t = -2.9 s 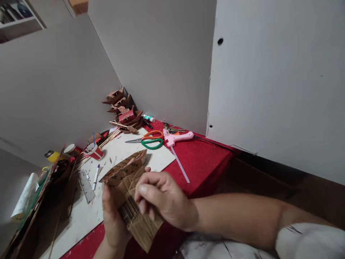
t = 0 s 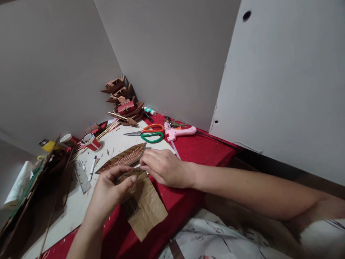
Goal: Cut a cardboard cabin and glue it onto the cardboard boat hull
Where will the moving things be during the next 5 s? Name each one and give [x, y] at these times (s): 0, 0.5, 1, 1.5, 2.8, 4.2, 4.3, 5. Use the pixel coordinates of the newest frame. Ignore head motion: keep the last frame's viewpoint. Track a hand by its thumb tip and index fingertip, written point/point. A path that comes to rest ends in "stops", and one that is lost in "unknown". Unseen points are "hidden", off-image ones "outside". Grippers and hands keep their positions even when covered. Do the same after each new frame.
brown cardboard piece with barcode: [142, 203] [148, 210] [152, 209] [153, 202] [148, 197] [152, 203] [149, 198] [150, 205]
left hand: [137, 176]/[133, 173] [143, 177]/[139, 185] [144, 179]/[144, 178] [148, 176]/[143, 176] [144, 170]/[143, 175] [146, 173]/[146, 180] [145, 171]/[146, 178] [142, 170]/[146, 178]
right hand: [142, 166]/[144, 168] [144, 178]/[146, 178] [148, 178]/[149, 181] [148, 171]/[152, 171] [146, 170]/[150, 169] [148, 175]/[148, 179] [147, 173]/[149, 176] [145, 173]/[144, 177]

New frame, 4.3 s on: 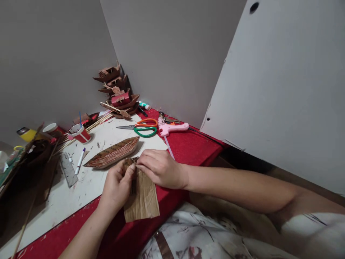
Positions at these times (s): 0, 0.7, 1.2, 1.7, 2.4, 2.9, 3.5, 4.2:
brown cardboard piece with barcode: [141, 192] [141, 199] [145, 191] [142, 192] [121, 167] [110, 174] [97, 146] [99, 132]
left hand: [137, 165]/[138, 172] [134, 164]/[138, 172] [137, 165]/[143, 165] [135, 166]/[141, 167] [114, 167]/[120, 158] [103, 170]/[105, 152] [88, 144]/[93, 135] [75, 128]/[76, 122]
right hand: [139, 167]/[141, 170] [138, 167]/[136, 171] [135, 158]/[136, 160] [135, 157]/[137, 158] [143, 157]/[131, 146] [114, 175]/[113, 180] [98, 137]/[104, 140] [100, 130]/[102, 128]

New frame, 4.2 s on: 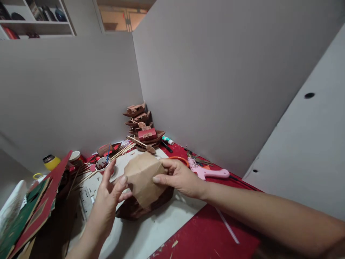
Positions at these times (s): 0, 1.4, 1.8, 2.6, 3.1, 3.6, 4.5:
brown cardboard piece with barcode: [146, 179] [157, 193] [156, 206] [154, 183] [151, 190] [150, 192] [155, 200]
brown cardboard boat hull: [143, 206] [143, 206] [143, 206] [143, 206] [150, 204] [157, 203] [159, 209]
left hand: [123, 172]/[114, 159] [150, 197]/[150, 191] [154, 207]/[150, 219] [146, 190]/[131, 168] [146, 192]/[131, 166] [140, 203]/[139, 183] [147, 223]/[151, 200]
right hand: [154, 181]/[148, 173] [160, 205]/[152, 193] [163, 207]/[155, 211] [166, 171]/[154, 167] [158, 171]/[152, 174] [159, 180]/[154, 183] [167, 187]/[163, 190]

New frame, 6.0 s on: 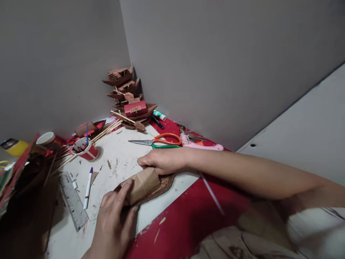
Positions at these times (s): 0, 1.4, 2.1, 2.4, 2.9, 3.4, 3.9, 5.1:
brown cardboard piece with barcode: [142, 184] [146, 193] [151, 204] [163, 217] [162, 210] [165, 208] [167, 204] [148, 194]
brown cardboard boat hull: [148, 194] [169, 200] [154, 210] stops
left hand: [133, 205]/[131, 182] [137, 212]/[124, 188] [132, 215]/[108, 179] [146, 216]/[113, 173] [144, 211]/[127, 194] [161, 216]/[158, 209] [165, 226]/[158, 227] [138, 209]/[140, 242]
right hand: [156, 171]/[150, 172] [160, 177]/[148, 183] [153, 184]/[142, 181] [167, 208]/[147, 188] [165, 196]/[145, 183] [150, 192]/[156, 194] [156, 176]/[155, 179] [172, 208]/[157, 198]

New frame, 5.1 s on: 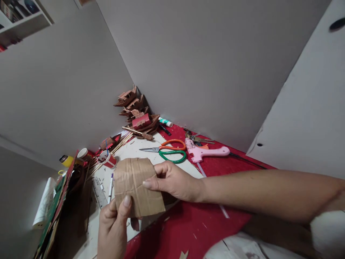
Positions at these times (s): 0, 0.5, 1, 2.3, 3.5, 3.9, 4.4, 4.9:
brown cardboard piece with barcode: [137, 187] [135, 176] [145, 186] [150, 192] [154, 195] [155, 197] [154, 196] [150, 192]
brown cardboard boat hull: [130, 191] [130, 191] [130, 191] [150, 202] [148, 206] [150, 208] [154, 206] [154, 202]
left hand: [130, 196]/[135, 218] [130, 194]/[132, 210] [138, 196]/[138, 192] [142, 202]/[143, 202] [148, 215]/[148, 207] [149, 216]/[149, 217] [150, 215]/[151, 210] [148, 211]/[150, 204]
right hand: [144, 192]/[146, 191] [146, 191]/[148, 191] [153, 169]/[145, 169] [161, 183]/[154, 183] [164, 185]/[157, 186] [163, 187]/[156, 191] [165, 183]/[157, 188] [164, 184]/[148, 181]

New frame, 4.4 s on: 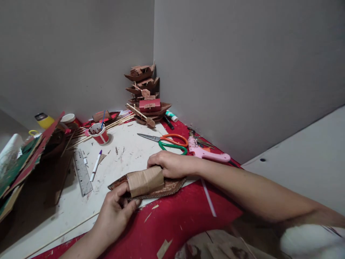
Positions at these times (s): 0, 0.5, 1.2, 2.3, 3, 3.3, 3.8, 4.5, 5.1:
brown cardboard piece with barcode: [146, 181] [143, 177] [144, 183] [145, 179] [148, 195] [146, 185] [143, 211] outside [214, 235]
brown cardboard boat hull: [151, 191] [152, 188] [147, 194] [190, 223] stops
left hand: [139, 199]/[140, 194] [138, 195]/[140, 188] [134, 198]/[139, 191] [149, 197]/[123, 164] [161, 224]/[119, 171] [147, 214]/[110, 162] [133, 190]/[126, 187] [163, 188]/[161, 184] [167, 161]/[174, 172]
right hand: [160, 172]/[150, 174] [160, 172]/[143, 165] [150, 178]/[137, 173] [159, 175]/[132, 154] [171, 238]/[132, 152] [162, 211]/[136, 149] [167, 201]/[134, 158] outside/[210, 239] [208, 219]/[195, 213]

